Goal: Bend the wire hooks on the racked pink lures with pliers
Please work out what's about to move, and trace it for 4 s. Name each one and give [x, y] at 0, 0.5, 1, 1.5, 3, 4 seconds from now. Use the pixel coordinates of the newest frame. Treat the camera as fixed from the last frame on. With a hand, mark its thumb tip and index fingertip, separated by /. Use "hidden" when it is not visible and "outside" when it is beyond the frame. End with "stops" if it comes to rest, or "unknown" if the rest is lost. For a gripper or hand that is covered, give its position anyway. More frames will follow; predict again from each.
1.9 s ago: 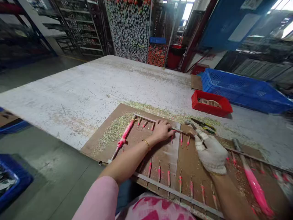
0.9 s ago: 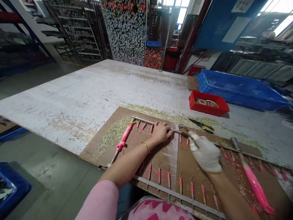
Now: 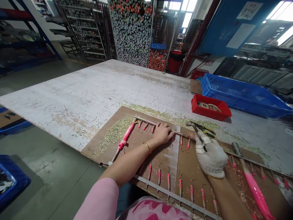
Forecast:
metal pliers: [195, 128] [187, 134] [197, 127] [189, 134] [182, 134] [183, 137]
right hand: [196, 139]/[197, 131] [190, 139]/[190, 134] [196, 136]/[196, 129] [192, 137]/[191, 132] [189, 138]/[187, 133] [188, 141]/[185, 135]

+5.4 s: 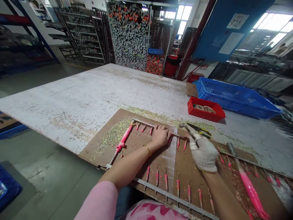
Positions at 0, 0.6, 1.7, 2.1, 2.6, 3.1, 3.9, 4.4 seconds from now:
metal pliers: [188, 130] [178, 138] [178, 134] [176, 135] [187, 128] [176, 135] [185, 129] [176, 135]
right hand: [191, 138]/[190, 132] [182, 142]/[179, 136] [182, 140]/[181, 135] [182, 140]/[180, 136] [187, 136]/[186, 130] [181, 138]/[180, 135] [187, 135]/[185, 129] [181, 139]/[180, 135]

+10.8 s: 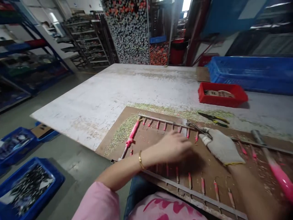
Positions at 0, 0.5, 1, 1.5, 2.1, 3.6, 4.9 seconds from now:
metal pliers: [195, 127] [198, 129] [199, 127] [206, 120] [202, 132] [209, 124] [204, 127]
left hand: [194, 155]/[190, 153] [172, 127]/[179, 127] [183, 131]/[183, 129] [186, 129]/[183, 129] stops
right hand: [200, 134]/[202, 130] [202, 135]/[203, 134] [204, 132]/[205, 134] [214, 128]/[215, 124] [211, 139]/[210, 132] [213, 138]/[211, 130] [210, 138]/[209, 130]

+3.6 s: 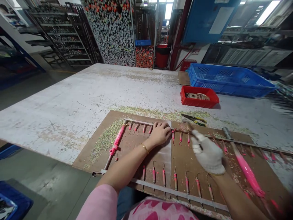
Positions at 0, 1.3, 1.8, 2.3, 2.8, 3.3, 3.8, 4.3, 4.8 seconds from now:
metal pliers: [190, 126] [186, 130] [189, 128] [183, 131] [193, 124] [182, 131] [192, 124] [183, 133] [185, 126]
right hand: [193, 140]/[192, 131] [191, 140]/[190, 132] [194, 139]/[192, 130] [190, 140]/[189, 131] [195, 137]/[196, 129] [190, 141]/[186, 133] [194, 139]/[192, 130] [191, 140]/[185, 132] [190, 139]/[187, 130]

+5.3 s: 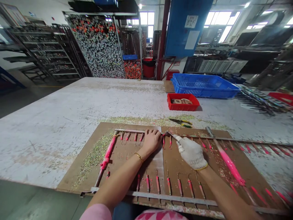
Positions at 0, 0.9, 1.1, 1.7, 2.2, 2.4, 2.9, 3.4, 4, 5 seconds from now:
left hand: [161, 135]/[160, 135] [158, 132]/[157, 133] [158, 132]/[157, 133] stops
right hand: [180, 142]/[175, 135] [170, 141]/[169, 132] [170, 140]/[170, 131] [170, 139]/[170, 132] [170, 140]/[170, 132] stops

